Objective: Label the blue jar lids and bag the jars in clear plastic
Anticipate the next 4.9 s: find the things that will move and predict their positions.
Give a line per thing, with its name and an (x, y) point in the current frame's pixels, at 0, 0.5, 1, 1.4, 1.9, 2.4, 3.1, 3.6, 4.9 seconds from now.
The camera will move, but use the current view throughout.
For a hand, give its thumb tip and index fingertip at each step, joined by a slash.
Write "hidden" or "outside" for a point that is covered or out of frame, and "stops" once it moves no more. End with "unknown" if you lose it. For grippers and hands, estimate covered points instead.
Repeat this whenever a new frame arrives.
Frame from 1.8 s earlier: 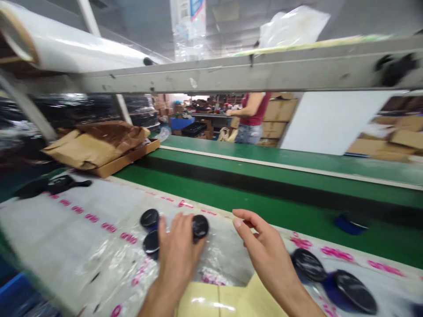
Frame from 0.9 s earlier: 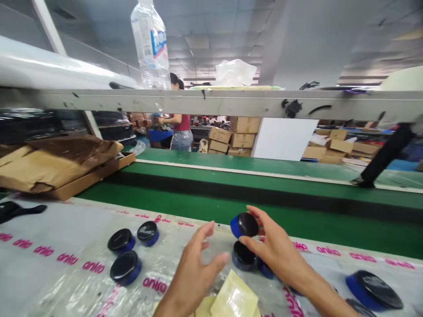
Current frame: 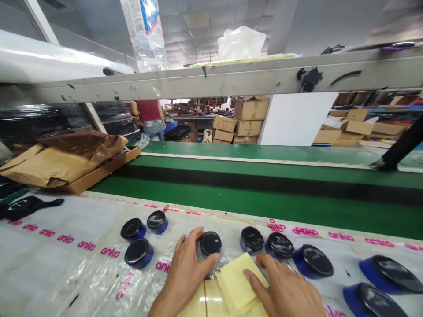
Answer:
folded yellow label sheet: (242, 284) (231, 289) (232, 298) (230, 299) (206, 292) (193, 288) (178, 282) stops
left hand: (212, 255)/(204, 231) (232, 283)/(225, 250) (231, 274)/(232, 282) (230, 273)/(230, 287) (207, 270)/(206, 264) (204, 262)/(204, 229) (210, 268)/(206, 237) (214, 261)/(210, 244) (215, 258)/(210, 242)
right hand: (252, 270)/(255, 267) (239, 268)/(237, 260) (232, 267)/(228, 268) (235, 269)/(233, 274) (231, 258)/(229, 269) (226, 244)/(224, 248) (224, 248)/(220, 250) (222, 249)/(219, 254) (221, 246)/(219, 256)

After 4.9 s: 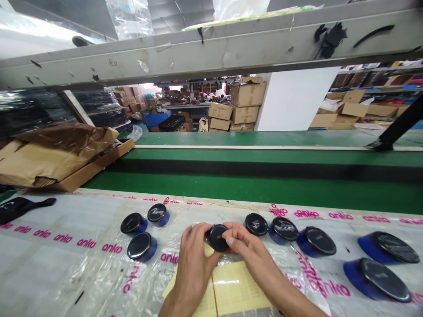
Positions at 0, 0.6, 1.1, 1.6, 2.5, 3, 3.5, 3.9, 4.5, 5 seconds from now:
left hand: (219, 246)/(214, 231) (220, 246)/(215, 231) (218, 245)/(213, 231) (218, 245)/(213, 229) (214, 248)/(213, 230) (212, 245)/(209, 224) (215, 246)/(210, 224) (213, 248)/(214, 229) (215, 246)/(215, 231) (211, 247)/(214, 231)
right hand: (226, 235)/(224, 244) (227, 236)/(222, 242) (227, 235)/(221, 241) (230, 235)/(220, 237) (236, 253)/(222, 244) (236, 250)/(227, 236) (228, 252)/(221, 226) (228, 245)/(222, 233) (229, 244)/(219, 236) (227, 248)/(217, 238)

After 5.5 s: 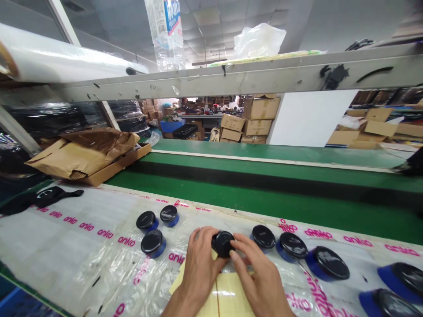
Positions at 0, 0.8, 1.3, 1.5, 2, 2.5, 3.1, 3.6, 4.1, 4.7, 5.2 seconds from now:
blue jar with black lid: (223, 244) (224, 244) (225, 244) (224, 244) (227, 247) stops
right hand: (236, 255)/(228, 244) (237, 252)/(226, 243) (239, 249)/(228, 241) (238, 252)/(226, 242) (237, 246)/(232, 247) (240, 247)/(234, 248) (239, 250)/(232, 244) (238, 251)/(232, 246) (239, 247)/(234, 248) (241, 248)/(238, 256) (241, 250)/(238, 256)

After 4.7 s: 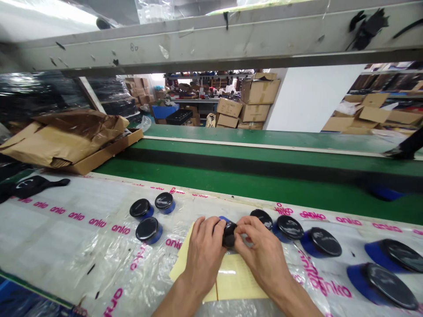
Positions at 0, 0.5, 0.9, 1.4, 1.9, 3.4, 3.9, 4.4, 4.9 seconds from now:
right hand: (239, 233)/(236, 240) (239, 234)/(235, 240) (240, 234)/(233, 229) (238, 233)/(235, 237) (240, 233)/(235, 235) (236, 233)/(235, 242) (237, 232)/(235, 239) stops

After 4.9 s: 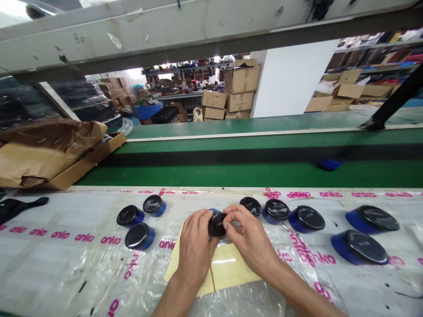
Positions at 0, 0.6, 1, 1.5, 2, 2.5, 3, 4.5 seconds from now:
right hand: (227, 223)/(224, 229) (227, 222)/(223, 227) (228, 222)/(224, 228) (229, 222)/(225, 228) (229, 221)/(225, 228) (229, 221)/(225, 227) (226, 215)/(224, 216) (228, 224)/(228, 198)

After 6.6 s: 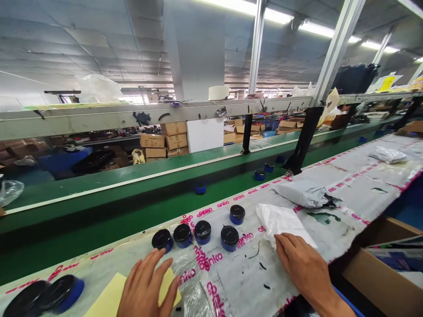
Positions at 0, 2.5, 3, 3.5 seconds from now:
folded yellow label sheet: (111, 297) (104, 298) (127, 263) (127, 263)
yellow label sheet with red line: (162, 291) (121, 291) (141, 275) (141, 275)
left hand: (175, 278)/(171, 262) outside/(105, 306) (283, 311)/(272, 286) (288, 230)/(280, 236)

